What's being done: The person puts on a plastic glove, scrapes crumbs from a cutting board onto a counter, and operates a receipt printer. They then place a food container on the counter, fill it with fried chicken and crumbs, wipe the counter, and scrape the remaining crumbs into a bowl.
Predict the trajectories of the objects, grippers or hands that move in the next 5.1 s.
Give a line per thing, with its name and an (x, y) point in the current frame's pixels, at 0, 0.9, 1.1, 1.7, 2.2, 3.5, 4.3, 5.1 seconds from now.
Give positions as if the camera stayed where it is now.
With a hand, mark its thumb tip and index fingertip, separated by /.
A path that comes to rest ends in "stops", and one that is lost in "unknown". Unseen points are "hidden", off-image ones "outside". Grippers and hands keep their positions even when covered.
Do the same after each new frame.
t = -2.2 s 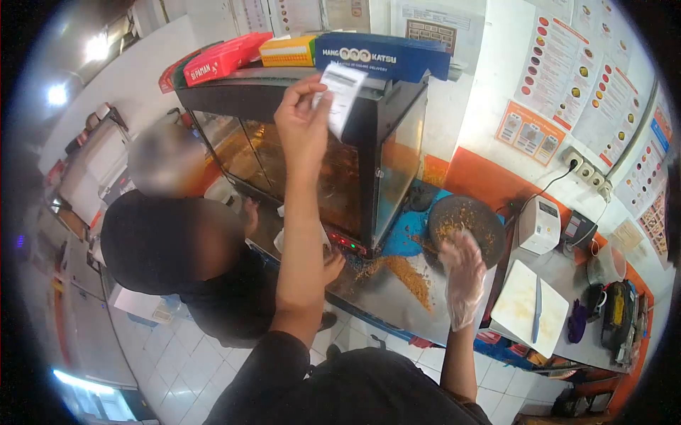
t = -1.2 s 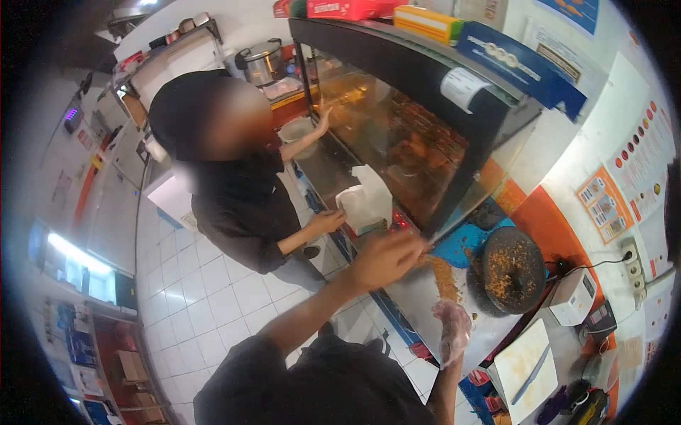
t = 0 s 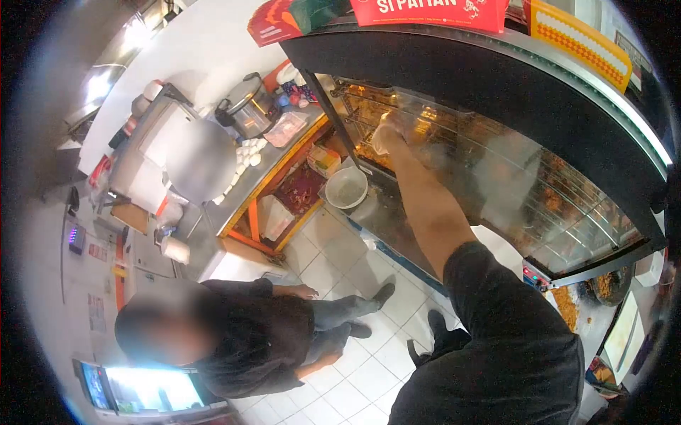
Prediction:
piece of fried chicken: hidden (596, 280) (608, 268) (606, 269) (606, 269) (612, 266) (608, 272) (524, 294)
dark stone pestle: (609, 271) (609, 271) (609, 271) (602, 261) (604, 260) (623, 261) stops
left hand: (385, 390)/(388, 390) (366, 351)/(363, 345) (410, 392)/(406, 389) unknown
right hand: (374, 141)/(379, 125) (599, 279)/(595, 278) (617, 269)/(624, 266) (615, 261)/(621, 253) (610, 268)/(611, 262) (613, 269)/(619, 254) (605, 274)/(608, 263) (520, 295)/(517, 277)

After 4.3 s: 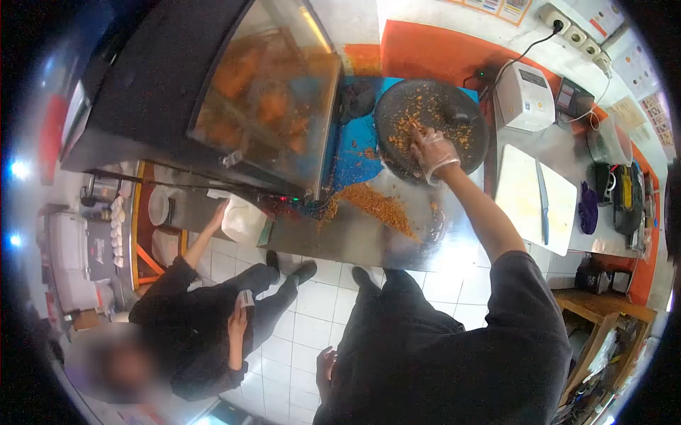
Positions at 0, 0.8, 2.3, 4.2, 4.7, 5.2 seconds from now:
piece of fried chicken: (416, 143) (215, 244) hidden hidden hidden hidden
dark and yellow scouring rag: (358, 99) (358, 99) (358, 99) (358, 99) (349, 92) (422, 89)
left hand: (338, 353)/(332, 347) (324, 357)/(323, 351) (436, 279)/(434, 272) (314, 350)/(314, 351) (293, 329)/(294, 330) (302, 321)/(302, 320)
right hand: (416, 146)/(417, 131) (216, 245)/(214, 228) (572, 198)/(574, 199) (334, 199)/(337, 196) (347, 106)/(349, 102) (420, 104)/(421, 92)

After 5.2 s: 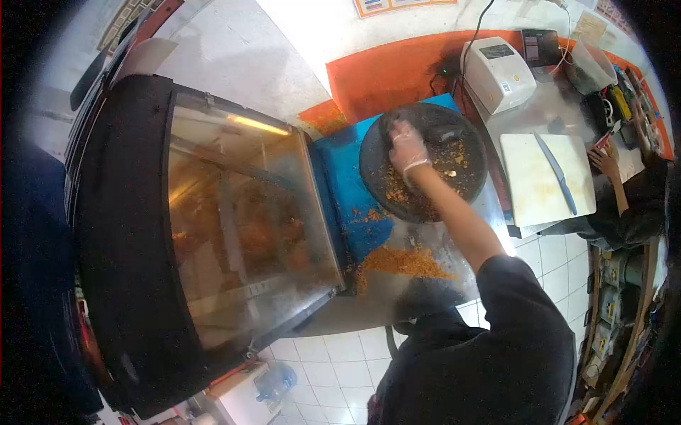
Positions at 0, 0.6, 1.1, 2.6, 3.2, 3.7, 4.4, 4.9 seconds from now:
dark stone pestle: (447, 135) (447, 135) (447, 135) (374, 292) (366, 342) (364, 337) (365, 354) (361, 361)
dark and yellow scouring rag: (395, 126) (414, 165) (458, 210) (425, 202) (415, 149) (413, 135) (465, 162) (454, 204)
left hand: (373, 380)/(374, 380) (374, 381)/(370, 373) (406, 288)/(404, 274) (374, 299)/(358, 288) (371, 347)/(351, 340) (367, 341)/(346, 333) (368, 359)/(352, 352) (363, 367)/(346, 358)
right hand: (400, 143)/(395, 129) (415, 177)/(404, 164) (463, 200)/(458, 180) (442, 204)/(424, 193) (429, 157)/(411, 142) (431, 146)/(414, 128) (474, 165)/(458, 151) (458, 199)/(446, 183)

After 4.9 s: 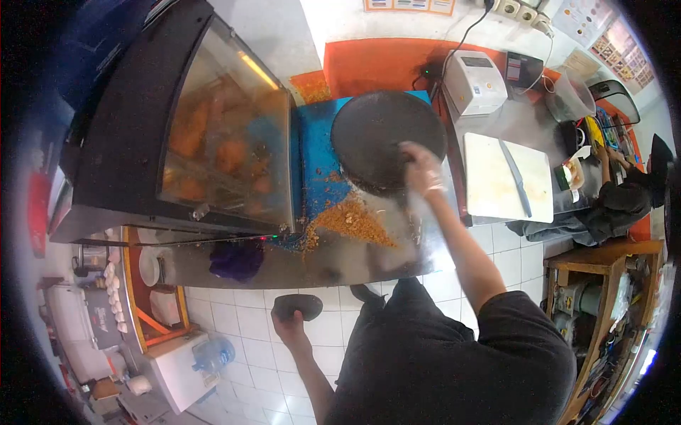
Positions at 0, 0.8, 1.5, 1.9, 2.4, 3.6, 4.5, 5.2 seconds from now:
dark stone pestle: (298, 307) (294, 313) (289, 310) (297, 311) (304, 299) (342, 201) (522, 178) (504, 192)
dark and yellow scouring rag: (406, 159) (368, 196) (369, 177) (410, 171) (372, 146) (498, 221) (549, 223) (555, 238)
white cutting board: (509, 177) (509, 177) (509, 177) (509, 177) (509, 177) (509, 177) (509, 177) (511, 194)
left hand: (299, 310)/(284, 301) (294, 315)/(280, 308) (288, 312)/(277, 305) (296, 313)/(285, 307) (304, 301)/(290, 293) (352, 208)/(333, 194) (519, 180)/(521, 162) (461, 198)/(458, 188)
right hand: (413, 166)/(404, 149) (382, 194)/(372, 174) (383, 165)/(374, 158) (414, 156)/(423, 150) (381, 139)/(373, 126) (494, 218)/(494, 209) (549, 218)/(549, 216) (555, 232)/(553, 231)

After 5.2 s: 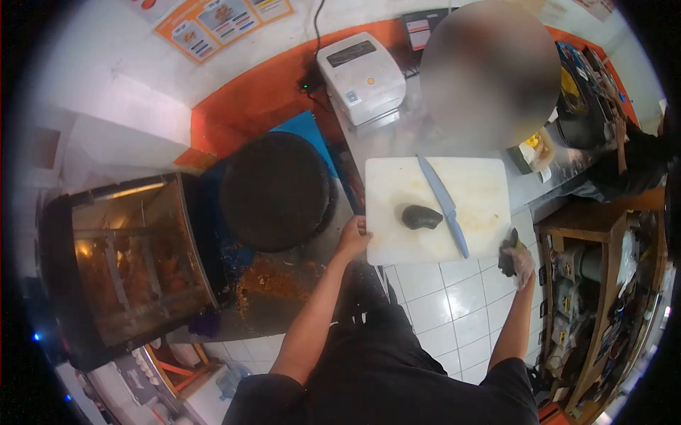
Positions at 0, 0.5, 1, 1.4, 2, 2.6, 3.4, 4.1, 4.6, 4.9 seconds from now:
dark stone pestle: (421, 217) (369, 247) (249, 218) (239, 205) (236, 207) (236, 207) (236, 207) hidden hidden hidden
dark and yellow scouring rag: (510, 254) (501, 262) (372, 203) (353, 196) (311, 272) (234, 320) stops
white cutting board: (437, 210) (392, 226) (273, 198) (266, 189) (263, 193) (263, 193) (263, 193) hidden hidden hidden
blue kitchen knife: (444, 205) (398, 221) (268, 195) (258, 187) (256, 189) (256, 189) (256, 189) hidden hidden hidden
purple cloth: (205, 324) (205, 324) (205, 324) (205, 324) (205, 324) (205, 324) (169, 328) (157, 319) (149, 335) (133, 297)
left hand: (370, 233)/(366, 221) (318, 273)/(312, 257) (225, 253)/(222, 241) (220, 239)/(218, 231) (274, 333)/(267, 326) (345, 397)/(344, 394) (340, 399)/(341, 396) (250, 398)/(251, 395) (245, 391)/(246, 389) (214, 393)/(217, 389)
right hand: (506, 249)/(506, 245) (493, 260)/(494, 249) (360, 204)/(359, 197) (343, 194)/(343, 188) (308, 279)/(310, 267) (240, 326)/(234, 315) (156, 334)/(150, 326) (139, 329)/(135, 323) (129, 351)/(126, 347) (112, 311)/(111, 309)

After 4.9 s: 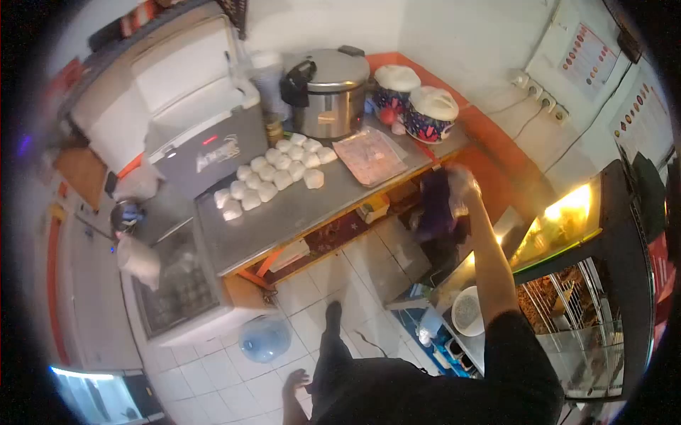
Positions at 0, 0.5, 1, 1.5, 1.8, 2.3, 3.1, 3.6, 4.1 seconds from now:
dark and yellow scouring rag: (536, 406) (536, 406) (536, 406) (536, 406) (536, 406) (536, 406) (536, 406) (532, 404) (462, 299)
purple cloth: (435, 204) (414, 149) stops
translucent white plastic bowl: (469, 311) (473, 309) (469, 320) (484, 380) (480, 378) (461, 345) (441, 317) (355, 333) (298, 322)
flat black phone: hidden hidden hidden (474, 293) (476, 283) (493, 243) hidden hidden (492, 255)
left hand: (302, 371)/(306, 369) (305, 300)/(304, 297) (447, 304)/(446, 295) (463, 327)/(474, 291) (463, 308)/(471, 269) (486, 255)/(483, 233) (423, 325)/(423, 308) (341, 354)/(340, 346) (289, 343)/(288, 334)
right hand: (451, 178)/(447, 172) (458, 303)/(459, 299) (475, 337)/(471, 337) (484, 397)/(481, 392) (485, 393)/(479, 392) (472, 359)/(471, 356) (530, 391)/(530, 390) (536, 407)/(536, 407) (466, 311)/(469, 306)

